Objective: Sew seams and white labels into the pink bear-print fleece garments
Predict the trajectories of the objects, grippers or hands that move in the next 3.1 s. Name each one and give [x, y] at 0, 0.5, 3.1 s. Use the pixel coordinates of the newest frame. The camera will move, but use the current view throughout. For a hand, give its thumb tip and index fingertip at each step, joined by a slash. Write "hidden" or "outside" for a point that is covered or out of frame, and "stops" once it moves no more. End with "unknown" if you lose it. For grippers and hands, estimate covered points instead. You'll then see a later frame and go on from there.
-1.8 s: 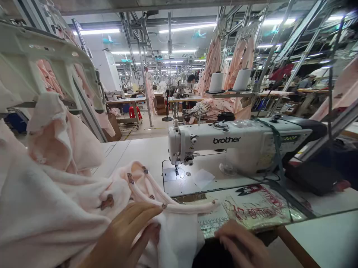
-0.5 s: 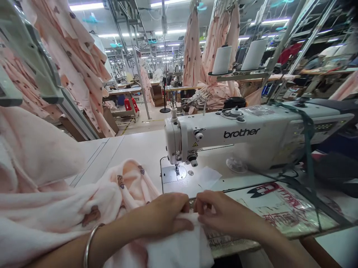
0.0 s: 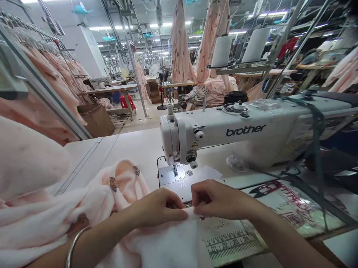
pink bear-print fleece garment: [92, 210] [94, 207] [94, 193]
left hand: [188, 216]/[184, 219] [189, 221]/[188, 218] [171, 171]/[169, 170]
right hand: [201, 211]/[200, 210] [201, 220]/[201, 219] [196, 178]/[188, 172]

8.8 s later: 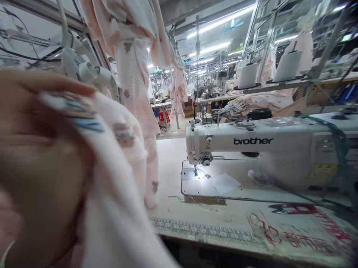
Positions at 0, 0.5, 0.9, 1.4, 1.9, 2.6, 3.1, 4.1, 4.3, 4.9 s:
pink bear-print fleece garment: hidden [136, 165] [151, 170] [148, 172] [148, 176] [143, 175] [138, 178] [149, 177] [150, 175] [153, 174]

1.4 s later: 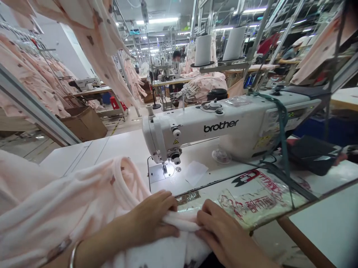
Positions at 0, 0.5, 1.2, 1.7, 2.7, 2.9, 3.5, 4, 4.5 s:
pink bear-print fleece garment: [89, 205] [91, 211] [70, 227] [61, 235] [89, 218] [91, 214] [97, 210] [98, 212] [87, 211]
left hand: [178, 235]/[176, 214] [181, 253]/[179, 219] [168, 241]/[171, 252] [174, 243]/[171, 236] [186, 240]/[181, 222] [188, 223]/[182, 220] [186, 219]/[184, 219] [185, 218]/[183, 219] [175, 209]/[175, 213]
right hand: [205, 227]/[201, 231] [214, 236]/[206, 237] unknown

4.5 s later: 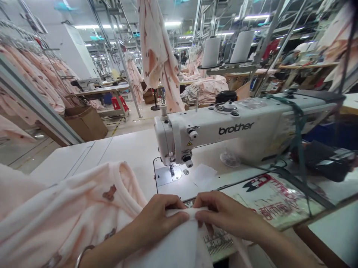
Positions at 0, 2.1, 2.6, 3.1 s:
pink bear-print fleece garment: [95, 216] hidden [100, 198] [105, 195]

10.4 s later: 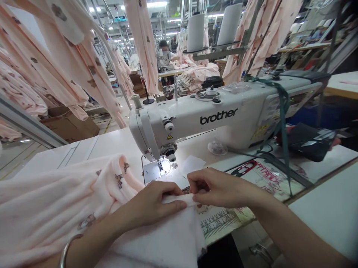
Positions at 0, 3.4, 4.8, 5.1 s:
pink bear-print fleece garment: [92, 208] [62, 208] [68, 206] [63, 211]
left hand: [185, 203]/[185, 203] [155, 167]/[155, 167] [149, 160]/[148, 163] [148, 162]/[149, 164]
right hand: [200, 199]/[199, 199] [180, 166]/[171, 165] [169, 186]/[164, 191] [168, 188]/[160, 188]

